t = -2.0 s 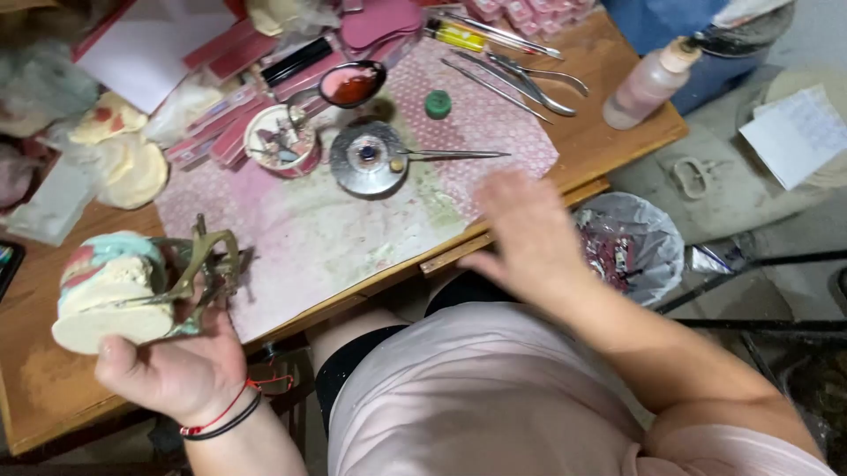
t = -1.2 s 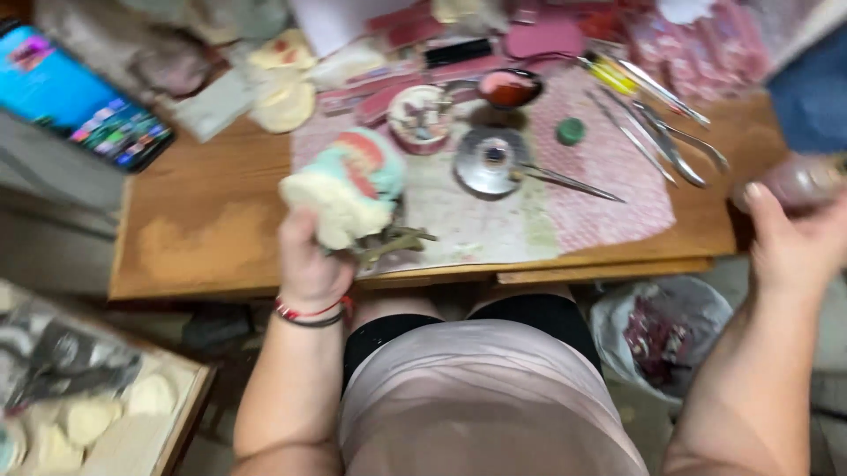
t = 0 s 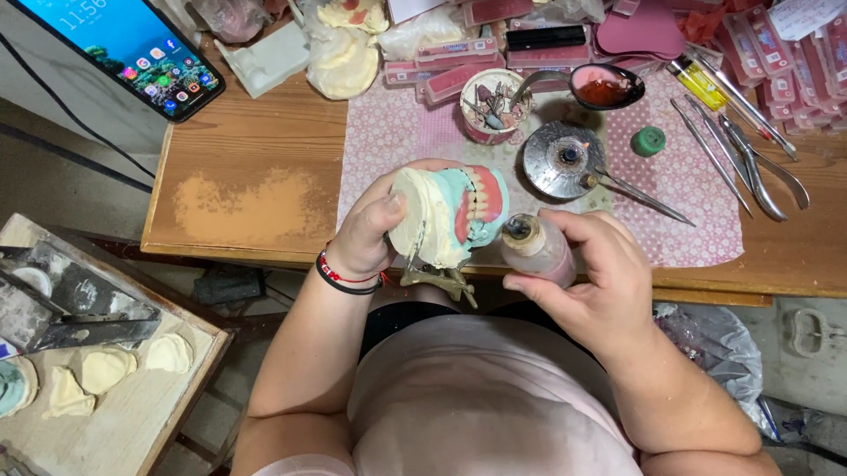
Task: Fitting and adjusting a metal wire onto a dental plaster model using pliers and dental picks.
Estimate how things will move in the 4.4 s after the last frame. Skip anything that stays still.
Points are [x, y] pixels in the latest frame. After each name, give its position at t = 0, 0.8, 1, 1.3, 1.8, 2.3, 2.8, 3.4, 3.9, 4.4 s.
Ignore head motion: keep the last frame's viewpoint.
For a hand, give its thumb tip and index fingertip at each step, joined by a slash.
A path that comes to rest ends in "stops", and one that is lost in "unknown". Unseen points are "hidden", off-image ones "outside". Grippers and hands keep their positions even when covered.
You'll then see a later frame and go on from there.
upper denture model on brass hinge arm: [487, 201] [489, 216] [491, 225] [492, 244] [493, 249] [488, 238] [483, 217] [468, 172] [408, 196] [405, 211]
lower denture model on brass articulator frame: [439, 219] [436, 233] [439, 239] [439, 257] [439, 260] [430, 251] [426, 235] [425, 219] [434, 252] [438, 257]
plastic alcohol torch bottle: [539, 251] [551, 246] [551, 245] [555, 255] [555, 266] [552, 272] [535, 277] [575, 245] [509, 268] [515, 266]
left hand: [408, 200]/[457, 169] [409, 218]/[469, 181] [409, 224]/[474, 187] [408, 242]/[483, 206] [409, 246]/[480, 208] [400, 238]/[474, 200] [387, 216]/[460, 181] [385, 226]/[433, 148] [449, 266]/[373, 164] [441, 277]/[365, 188]
right hand: [506, 281]/[545, 217] [522, 291]/[547, 218] [526, 286]/[551, 216] [532, 301]/[550, 224] [537, 313]/[549, 241] [533, 314]/[549, 245] [505, 318]/[538, 245] [540, 285]/[588, 216] [490, 315]/[517, 234] [497, 310]/[518, 237]

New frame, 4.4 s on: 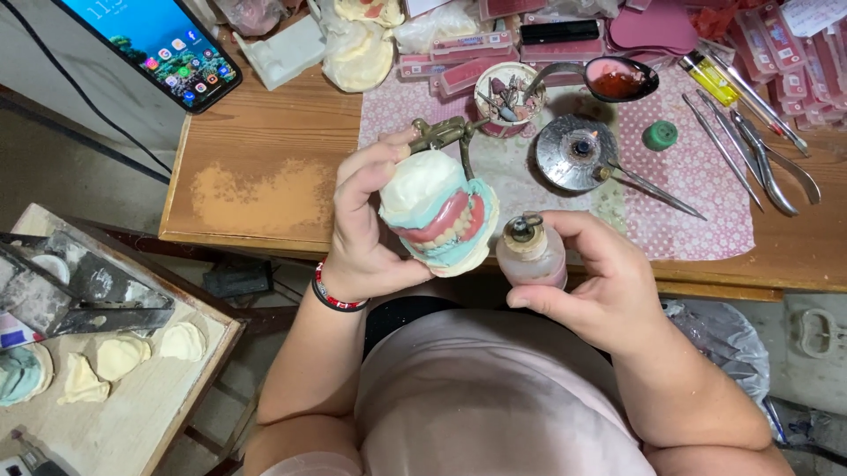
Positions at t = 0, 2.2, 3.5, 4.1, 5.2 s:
upper denture model on brass hinge arm: [426, 196] [454, 189] [438, 119] [490, 112] [468, 281]
lower denture model on brass articulator frame: [458, 242] [467, 246] [437, 209] [439, 200] [515, 273]
plastic alcohol torch bottle: [532, 254] outside stops
left hand: [460, 263]/[389, 171] [475, 260]/[434, 164] [451, 130]/[460, 87] [483, 117]/[487, 83] [476, 256]/[495, 224]
right hand: [512, 298]/[535, 226] [845, 245]/outside [431, 242]/[463, 170] [457, 219]/[470, 159] [521, 190]/[487, 200]

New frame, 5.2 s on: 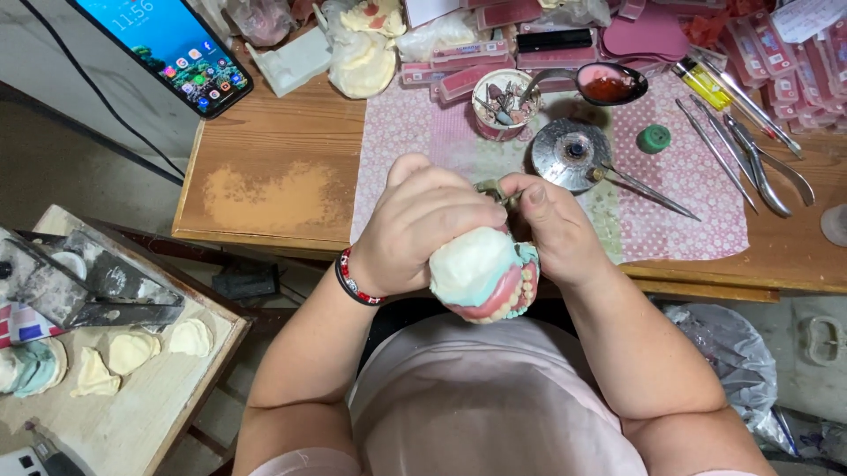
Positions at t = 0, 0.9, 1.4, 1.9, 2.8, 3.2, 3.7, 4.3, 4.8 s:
upper denture model on brass hinge arm: [479, 274] [291, 127] [281, 126] stops
lower denture model on brass articulator frame: [524, 271] [515, 228] [520, 227] [510, 239] [434, 212] [430, 199] [434, 195] [444, 199] [446, 199]
slim double-ended metal carver: [716, 155] [716, 155] [716, 155] [716, 155] [716, 155] [737, 156] [598, 247] [502, 274] [502, 275]
left hand: [487, 249]/[506, 219] [313, 155]/[269, 109] [302, 149]/[225, 112] [498, 252]/[511, 196] [448, 247]/[446, 183] [436, 243]/[423, 169] [444, 242]/[420, 159] [446, 218]/[439, 211] [446, 222]/[434, 217]
right hand: [530, 190]/[497, 200] [600, 174]/[581, 182] [637, 169]/[614, 177] [638, 173]/[612, 174] [767, 193]/[760, 179] [755, 202]/[776, 171] [539, 227]/[540, 223] [466, 243]/[482, 253] [466, 241]/[482, 253]

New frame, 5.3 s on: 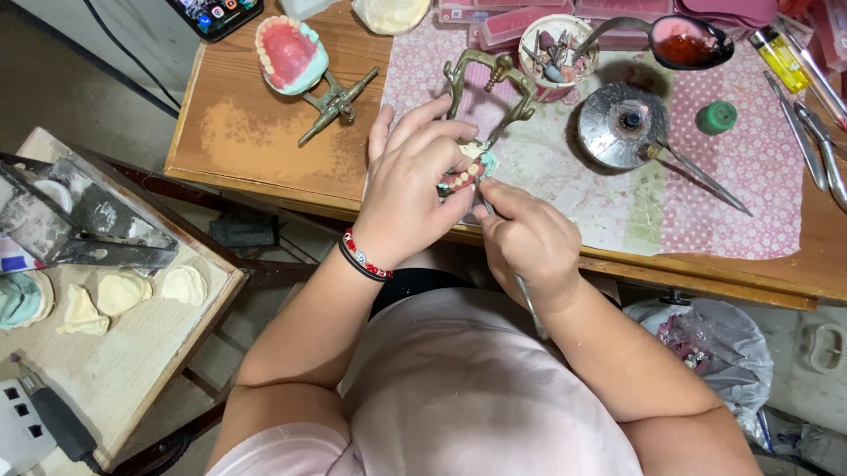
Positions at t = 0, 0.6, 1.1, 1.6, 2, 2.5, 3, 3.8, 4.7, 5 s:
lower denture model on brass articulator frame: [470, 165] [466, 168] [450, 162] [450, 162] [450, 162] [450, 162] [454, 163] [462, 166] stops
metal wax knife with pointed handle: [704, 178] [704, 178] [704, 178] [704, 178] [686, 174] [748, 198] [737, 168] [712, 165] [529, 208] [529, 202]
slim double-ended metal carver: [513, 271] [626, 201] outside [777, 145] stops
left hand: [468, 187]/[458, 182] [471, 193]/[460, 184] [488, 158]/[468, 165] [371, 91]/[362, 96] [376, 101]/[378, 126] [376, 116]/[383, 95] [482, 207]/[456, 110] [469, 192]/[458, 154] [471, 181]/[466, 161] [474, 182]/[468, 162]
right hand: [478, 209]/[492, 222] [551, 187]/[575, 188] [817, 180]/[814, 178] [798, 183]/[796, 167] [709, 193]/[722, 197] [706, 212]/[763, 172] [722, 151]/[719, 159] [709, 163]/[698, 136] [511, 201]/[542, 214] [505, 199]/[538, 211]

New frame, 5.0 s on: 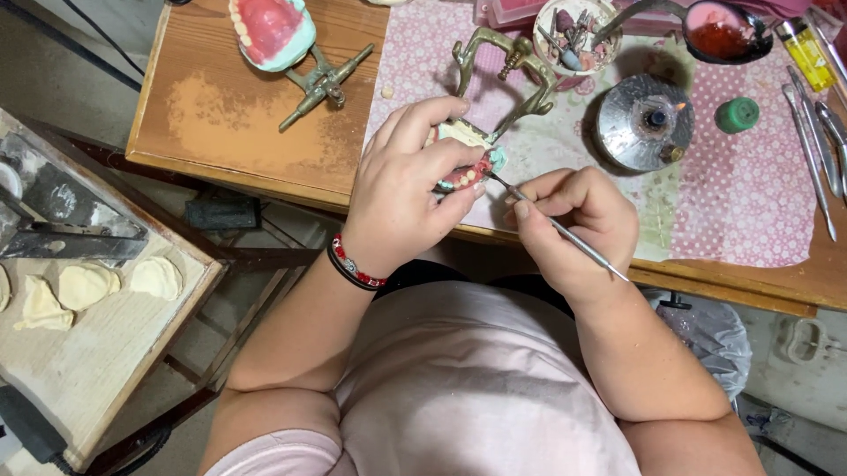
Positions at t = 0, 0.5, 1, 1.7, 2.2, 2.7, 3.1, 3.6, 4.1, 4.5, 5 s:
lower denture model on brass articulator frame: [468, 156] [469, 158] [471, 159] [467, 159] [468, 159] [470, 158] [469, 158] [468, 159] [468, 159] [477, 165] [480, 170]
metal wax knife with pointed handle: [559, 227] [558, 231] [534, 243] [585, 186] [543, 237] [517, 248] [513, 248] [533, 253] [542, 254] [562, 258] [589, 259]
left hand: [481, 184]/[475, 162] [476, 186]/[472, 165] [479, 187]/[471, 167] [477, 187]/[473, 165] [470, 190]/[472, 163] [470, 188]/[469, 160] [473, 190]/[466, 168] [477, 190]/[466, 167] [477, 189]/[468, 166] [497, 183]/[477, 168] [484, 146]/[480, 162]
right hand: [516, 206]/[552, 220] [518, 205]/[551, 220] [508, 214]/[528, 230] [516, 179]/[545, 182] [505, 206]/[537, 226] [493, 212]/[511, 226] [494, 211]/[511, 226] [508, 221]/[529, 237] [512, 220]/[536, 239] [528, 217]/[553, 234] [537, 219]/[564, 233]

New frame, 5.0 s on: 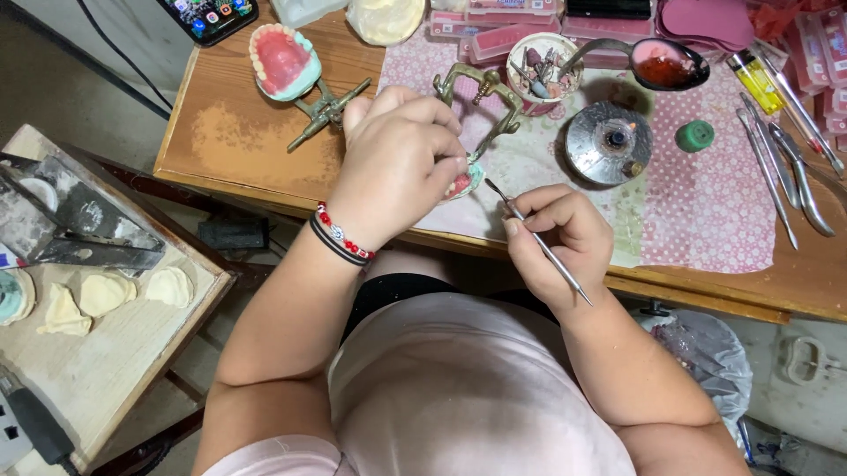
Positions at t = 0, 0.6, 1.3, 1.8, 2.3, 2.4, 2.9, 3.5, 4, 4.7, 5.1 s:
lower denture model on brass articulator frame: [466, 177] [466, 177] [466, 177] [466, 177] [450, 174] [449, 174] [449, 172] [451, 173] [449, 173] [443, 167] [469, 161]
metal wax knife with pointed handle: [540, 242] [744, 233] [759, 222] [599, 250] [529, 235] [526, 234] [518, 230] [529, 243] [808, 176] [718, 191] [723, 198]
left hand: [465, 158]/[463, 172] [565, 75]/[543, 80] [661, 15]/[654, 0] [457, 158]/[461, 150] [466, 200]/[458, 173] [467, 199]/[459, 173] [464, 198]/[458, 174] [460, 199]/[459, 174] [460, 216]/[436, 109] [456, 209]/[423, 130] [488, 201]/[449, 121]
right hand: [512, 220]/[535, 232] [711, 205]/[710, 199] [717, 196]/[711, 191] [578, 231]/[582, 218] [510, 218]/[507, 218] [509, 219]/[505, 219] [506, 220]/[506, 220] [515, 232]/[518, 225] [731, 272]/[800, 121] [726, 198]/[729, 185] outside

